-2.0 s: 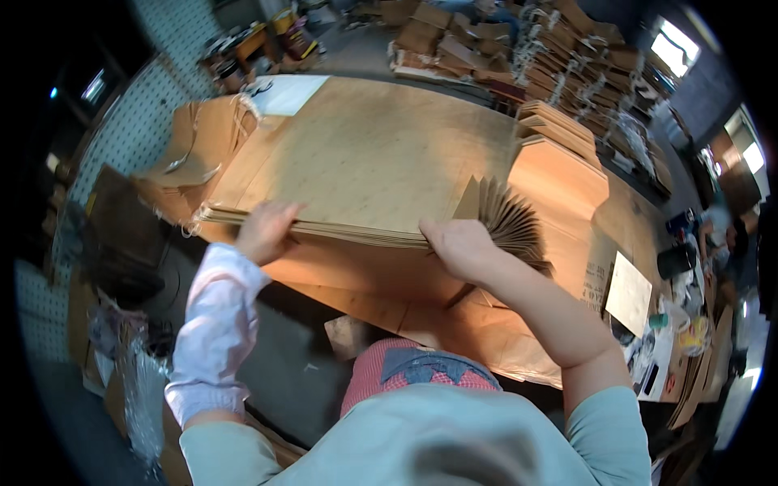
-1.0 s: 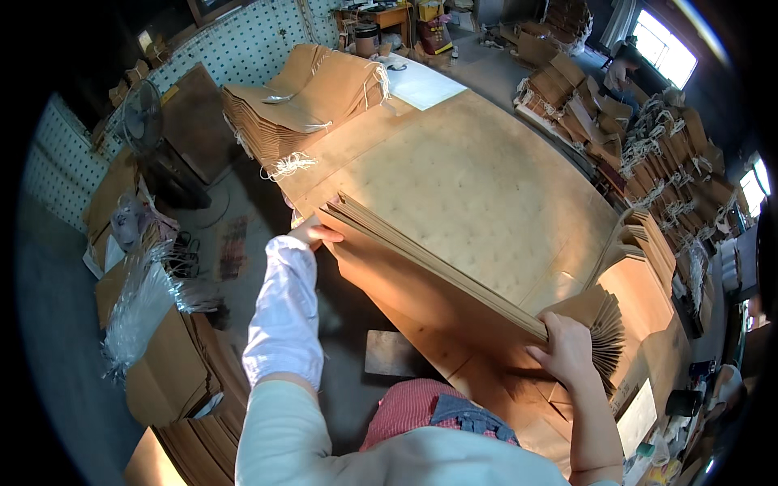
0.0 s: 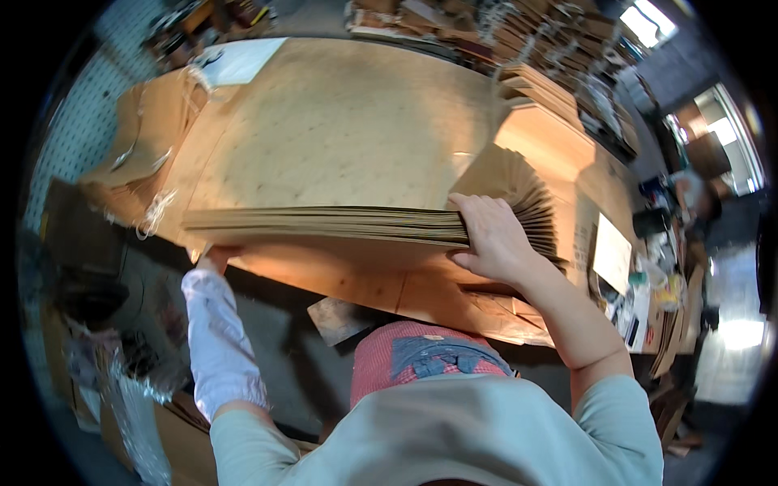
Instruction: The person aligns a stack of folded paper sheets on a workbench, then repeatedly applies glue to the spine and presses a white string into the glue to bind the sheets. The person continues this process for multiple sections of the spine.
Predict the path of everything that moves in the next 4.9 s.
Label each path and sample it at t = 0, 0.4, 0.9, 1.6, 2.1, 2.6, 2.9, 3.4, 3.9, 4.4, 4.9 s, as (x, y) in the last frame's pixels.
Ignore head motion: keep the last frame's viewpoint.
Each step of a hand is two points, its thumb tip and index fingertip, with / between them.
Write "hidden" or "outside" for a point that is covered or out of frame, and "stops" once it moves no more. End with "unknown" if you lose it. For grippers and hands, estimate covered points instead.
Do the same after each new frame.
stack of brown paper bags: (389, 237) (394, 239) (412, 249) (436, 245) (420, 246) (443, 248) (404, 249) (423, 252) (377, 248) (375, 247) (460, 303)
left hand: (237, 253)/(235, 231) (232, 261)/(220, 232) (378, 258)/(372, 228) (379, 256)/(372, 227) (369, 260)/(367, 229) (365, 263)/(365, 227) (361, 264)/(367, 226) (373, 257)/(369, 239) (355, 246)/(355, 226) (242, 255)/(238, 234) (230, 290)/(223, 249)
right hand: (460, 254)/(457, 203) (470, 250)/(474, 218) (500, 277)/(512, 250) (484, 298)/(470, 282) (460, 300)/(463, 283) (500, 321)/(476, 290) (433, 276)/(427, 264) (493, 324)/(483, 275) (471, 241)/(461, 231) (454, 251)/(460, 244) (587, 317)/(593, 300)

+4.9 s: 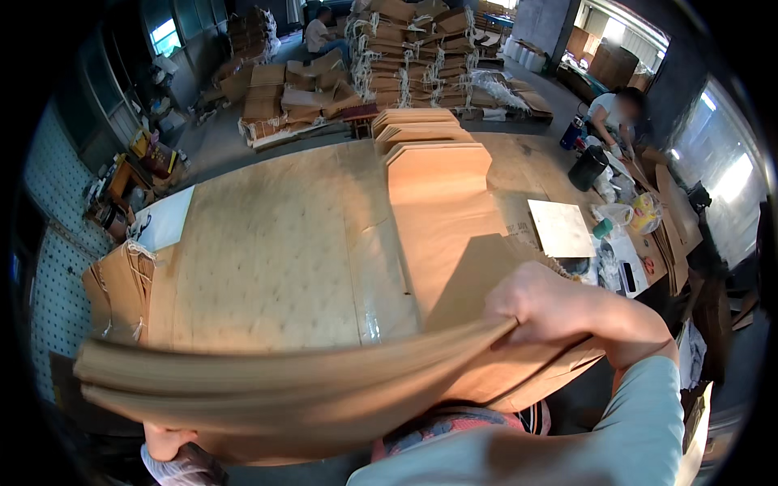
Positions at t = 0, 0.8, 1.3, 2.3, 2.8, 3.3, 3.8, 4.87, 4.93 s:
stack of brown paper bags: (353, 383) (470, 266) (456, 271) (463, 253) (461, 245) (464, 231) (458, 227) (462, 243) (463, 243)
single brown paper bag: hidden hidden hidden hidden hidden hidden (458, 227) (462, 243) (463, 243)
left hand: (206, 420)/(192, 393) (472, 385)/(475, 371) (481, 361)/(475, 348) (373, 226)/(335, 225) (371, 223)/(331, 223) (437, 225)/(431, 203) (416, 190)/(403, 173) (411, 212)/(399, 188) (411, 215)/(400, 189)
right hand: (501, 336)/(499, 317) (498, 239)/(491, 234) (498, 263)/(498, 253) (487, 226)/(501, 207) (488, 204)/(491, 192) (479, 217)/(490, 189) (458, 188)/(461, 166) (472, 200)/(480, 175) (475, 202)/(484, 177)

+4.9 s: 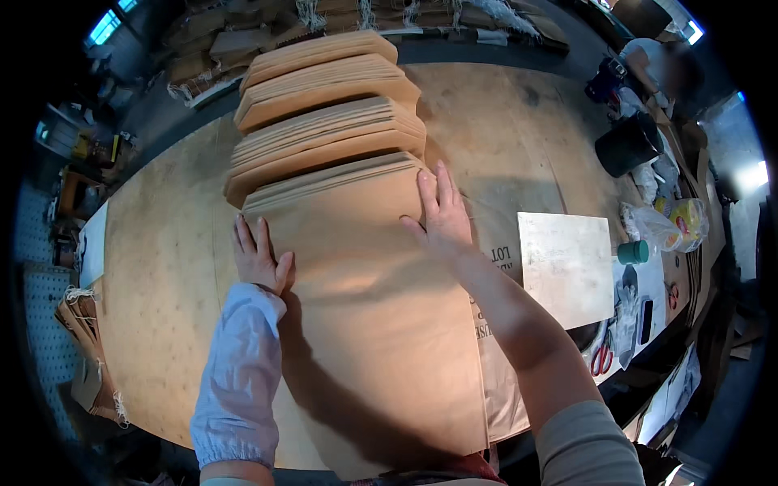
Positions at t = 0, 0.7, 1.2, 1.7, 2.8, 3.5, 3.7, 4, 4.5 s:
stack of brown paper bags: (371, 310) (380, 364) (387, 375) (377, 350) (368, 315) stops
single brown paper bag: (371, 310) (380, 364) (394, 419) (383, 430) (529, 474) stops
left hand: (290, 251)/(261, 216) (269, 385)/(243, 362) (366, 458)/(357, 443) (359, 454)/(347, 432) (379, 443)/(377, 434) (460, 466)/(448, 459) (457, 463)/(448, 455) (467, 460)/(459, 454) (486, 457)/(481, 451)
right hand: (406, 218)/(425, 170) (473, 373)/(490, 337) (456, 444)/(459, 435) (451, 431)/(451, 413) (455, 455)/(451, 450) outside outside outside outside

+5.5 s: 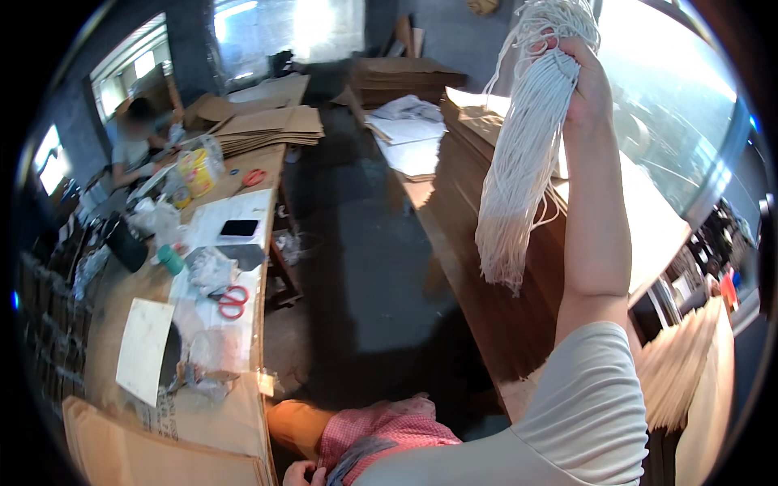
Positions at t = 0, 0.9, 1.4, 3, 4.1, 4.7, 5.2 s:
bundle of white strings: (532, 134) (227, 477) (350, 469) outside stops
wooden-handled glue brush: (209, 374) (209, 374) (209, 374) (160, 321) outside outside (217, 400)
left hand: (323, 467)/(315, 464) outside outside outside outside outside outside
right hand: (560, 45)/(553, 39) (155, 456)/(149, 469) (339, 407)/(338, 401) (157, 334)/(172, 326) outside (236, 482)/(238, 479) (229, 386)/(217, 392)

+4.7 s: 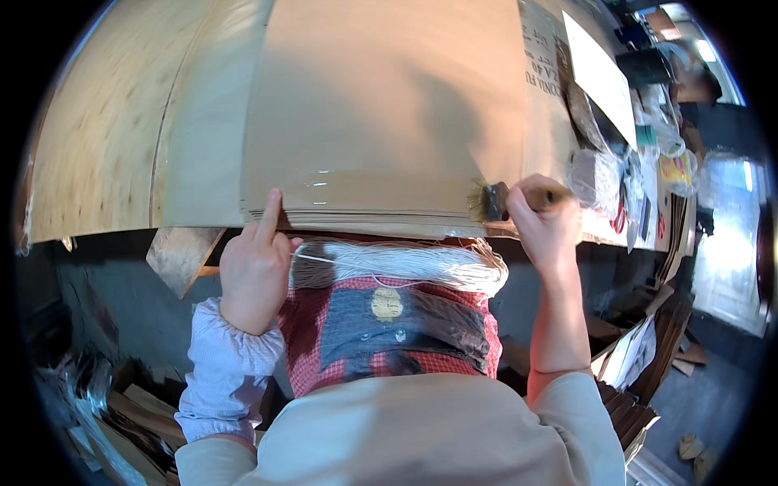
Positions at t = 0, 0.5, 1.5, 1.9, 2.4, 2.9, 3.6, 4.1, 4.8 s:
single brown paper bag: (389, 97) (389, 97) (389, 97) (387, 81) (381, 79) (405, 79) (405, 32) (233, 38) (172, 103)
wooden-handled glue brush: (520, 199) (597, 209) stops
single white string: hidden (401, 310) (423, 190) (427, 191) (390, 183) (415, 187) (404, 186) (253, 224) (145, 223)
left hand: (291, 244)/(272, 256) (298, 334)/(292, 330) (246, 185)/(245, 178) (275, 206)/(291, 179) (282, 170)/(271, 166) (308, 198)/(266, 148) (285, 177)/(257, 143) (134, 217)/(136, 222) (241, 175)/(223, 138)
right hand: (512, 189)/(513, 193) (594, 220)/(593, 203) (499, 201)/(510, 197) (503, 190)/(519, 191) (484, 175)/(493, 171) (475, 196)/(521, 167) (509, 192)/(517, 171) (394, 186)/(388, 160) (511, 171)/(532, 154)

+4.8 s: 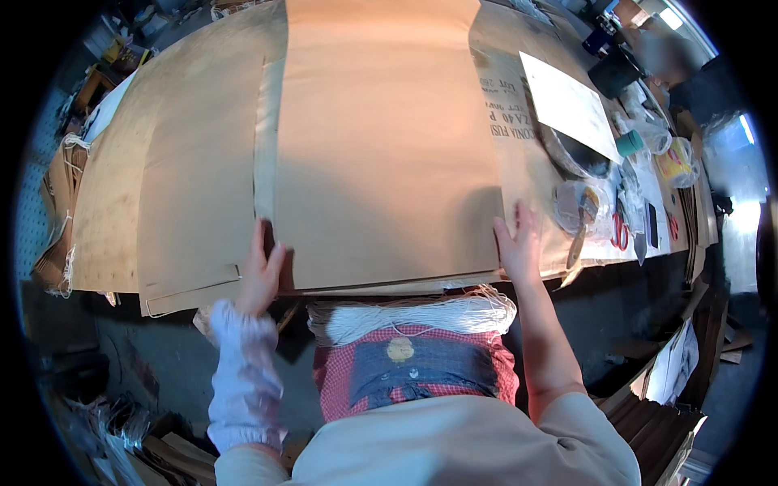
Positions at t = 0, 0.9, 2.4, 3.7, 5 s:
wooden-handled glue brush: (581, 231) (591, 229) (515, 236) (584, 208) (584, 208)
single white string: hidden hidden (393, 325) (417, 298) (401, 257)
left hand: (275, 252)/(257, 223) (370, 332)/(372, 325) (314, 314)/(309, 312) (263, 310)/(267, 304) (321, 286)/(329, 264)
right hand: (497, 219)/(514, 198) (592, 236)/(592, 225) (489, 217)/(485, 226) (529, 291)/(524, 288) (482, 254)/(482, 253)

